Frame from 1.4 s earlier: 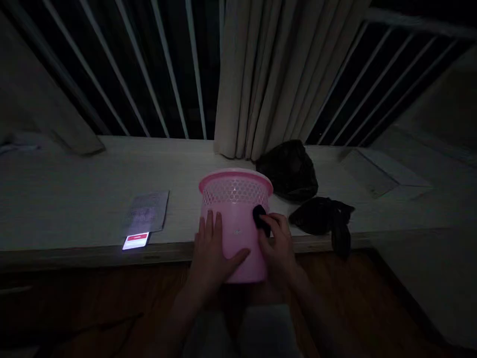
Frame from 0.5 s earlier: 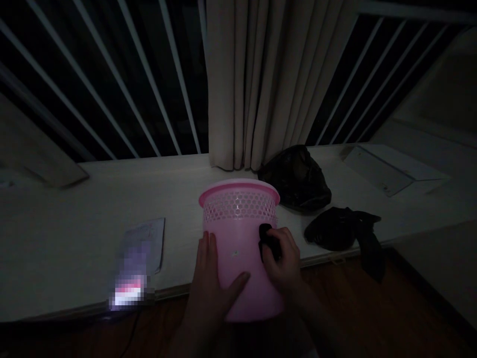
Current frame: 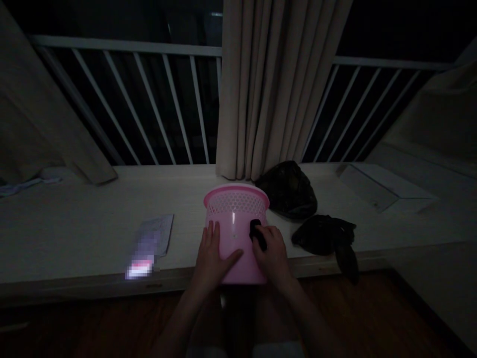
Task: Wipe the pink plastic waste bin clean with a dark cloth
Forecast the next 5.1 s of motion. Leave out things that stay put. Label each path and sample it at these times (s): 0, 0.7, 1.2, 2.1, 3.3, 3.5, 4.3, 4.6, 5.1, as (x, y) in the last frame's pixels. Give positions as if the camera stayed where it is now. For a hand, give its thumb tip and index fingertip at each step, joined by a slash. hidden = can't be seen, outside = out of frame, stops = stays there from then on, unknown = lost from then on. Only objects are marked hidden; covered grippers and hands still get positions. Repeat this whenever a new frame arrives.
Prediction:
dark wiping cloth: (257, 233) (241, 233) (248, 239) (261, 236) (242, 240) (245, 239) (237, 238) (244, 235) (236, 229)
left hand: (238, 249)/(215, 224) (236, 258)/(212, 232) (235, 261)/(210, 233) (243, 254)/(218, 227) (242, 257)/(237, 235) (237, 253)/(236, 237) (238, 241)/(239, 228) (249, 242)/(250, 227) (243, 237)/(241, 219)
right hand: (256, 238)/(252, 228) (241, 248)/(234, 234) (248, 256)/(241, 241) (257, 254)/(256, 235) (246, 256)/(246, 231) (257, 251)/(259, 230) (241, 263)/(256, 235) stops

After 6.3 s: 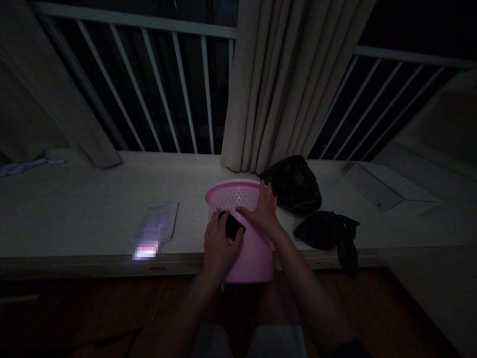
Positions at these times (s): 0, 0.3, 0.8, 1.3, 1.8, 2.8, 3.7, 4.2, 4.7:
pink plastic waste bin: (241, 231) (242, 234) (242, 237) (243, 241) (241, 242) (247, 241) (241, 243) (236, 242) (235, 240)
dark wiping cloth: (232, 226) (232, 230) (230, 231) (233, 233) (247, 241) (241, 240) (242, 241) (230, 242) (236, 239)
left hand: (239, 229)/(228, 211) (240, 234)/(229, 215) (236, 234)/(221, 215) (242, 238)/(228, 219) (255, 250)/(250, 226) (248, 245)/(237, 225) (246, 246)/(235, 225) (231, 247)/(229, 234) (238, 248)/(237, 232)
right hand: (235, 208)/(262, 182) (238, 184)/(248, 170) (231, 179)/(241, 187) (236, 181)/(245, 188) (235, 182)/(244, 190) (235, 183)/(243, 189) (232, 183)/(241, 189) (218, 184)/(232, 188) (224, 182)/(237, 185)

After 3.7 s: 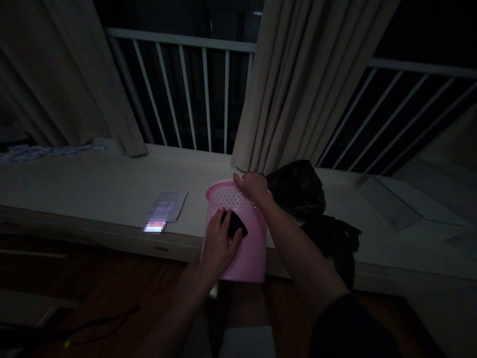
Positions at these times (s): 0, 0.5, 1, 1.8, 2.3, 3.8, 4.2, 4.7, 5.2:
dark wiping cloth: (236, 225) (225, 223) (230, 222) (228, 217) (228, 219) (228, 217) (227, 211) (223, 216) (223, 216)
left hand: (239, 230)/(231, 210) (225, 228)/(224, 216) (232, 231)/(232, 216) (229, 225)/(227, 210) (228, 227)/(227, 212) (227, 224)/(228, 209) (225, 219)/(227, 206) (221, 224)/(221, 210) (220, 224)/(221, 211)
right hand: (234, 174)/(244, 183) (222, 174)/(235, 181) (228, 174)/(241, 179) (229, 172)/(240, 176) stops

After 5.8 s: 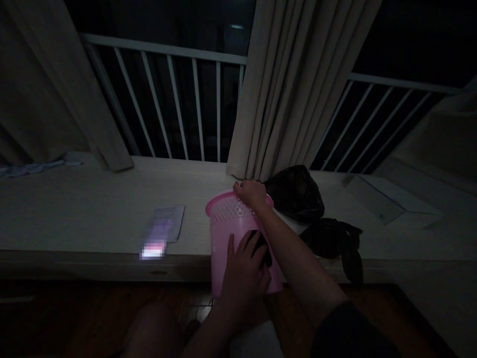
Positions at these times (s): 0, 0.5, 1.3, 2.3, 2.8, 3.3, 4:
pink plastic waste bin: (242, 242) (240, 243) (240, 243) (239, 244) (241, 244) (240, 245) (231, 248)
dark wiping cloth: (259, 249) (254, 252) (253, 240) (256, 255) (257, 257) (260, 266) (254, 269)
left hand: (260, 267)/(270, 249) (254, 265)/(262, 248) (255, 253)/(258, 238) (257, 272)/(262, 249) (260, 272)/(262, 251) (270, 282)/(267, 260) (264, 289)/(264, 266)
right hand: (236, 183)/(242, 189) (230, 183)/(237, 189) (229, 184)/(235, 189) (227, 184)/(235, 190) (229, 184)/(236, 190) (233, 184)/(240, 191) (226, 183)/(232, 189)

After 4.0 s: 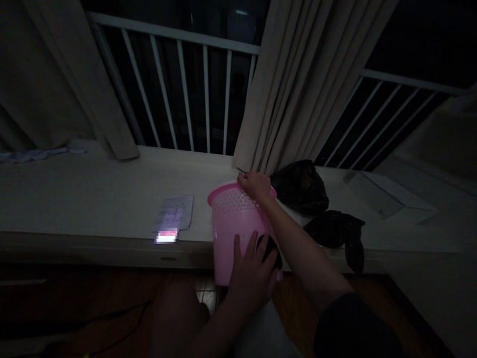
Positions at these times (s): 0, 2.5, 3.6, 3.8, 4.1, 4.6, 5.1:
pink plastic waste bin: (244, 235) (266, 228) stops
dark wiping cloth: (269, 253) (274, 220) (273, 230) (277, 232) (273, 231) (276, 231) (272, 223)
left hand: (279, 269)/(278, 250) (275, 225)/(276, 216) (276, 237)/(277, 226) (278, 238)/(279, 228) (278, 239)/(279, 228) (278, 238)/(280, 228) (274, 230)/(275, 221)
right hand: (240, 173)/(244, 180) (261, 178)/(266, 176) (268, 173)/(266, 178) (271, 173)/(268, 178) stops

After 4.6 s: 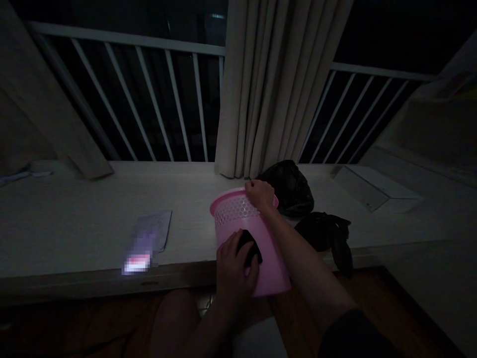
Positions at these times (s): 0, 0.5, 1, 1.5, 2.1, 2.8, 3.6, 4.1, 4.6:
pink plastic waste bin: (250, 242) (249, 240) (247, 240) (246, 241) (246, 240) (250, 242) (257, 248) (257, 254) (237, 250)
dark wiping cloth: (249, 249) (246, 239) (253, 250) (239, 241) (245, 245) (246, 249) (256, 256) (243, 273) (232, 261)
left hand: (252, 257)/(253, 245) (248, 247)/(249, 237) (252, 254)/(255, 244) (243, 248)/(239, 231) (248, 253)/(244, 231) (246, 253)/(244, 233) (263, 266)/(256, 242) (249, 280)/(242, 256) (240, 272)/(238, 248)
right hand: (249, 183)/(248, 187) (248, 182)/(248, 187) (246, 182)/(246, 186) (244, 182)/(243, 186) (247, 182)/(247, 186) (248, 183)/(246, 187) (252, 186)/(250, 191) (260, 188)/(257, 192) (228, 186)/(229, 190)

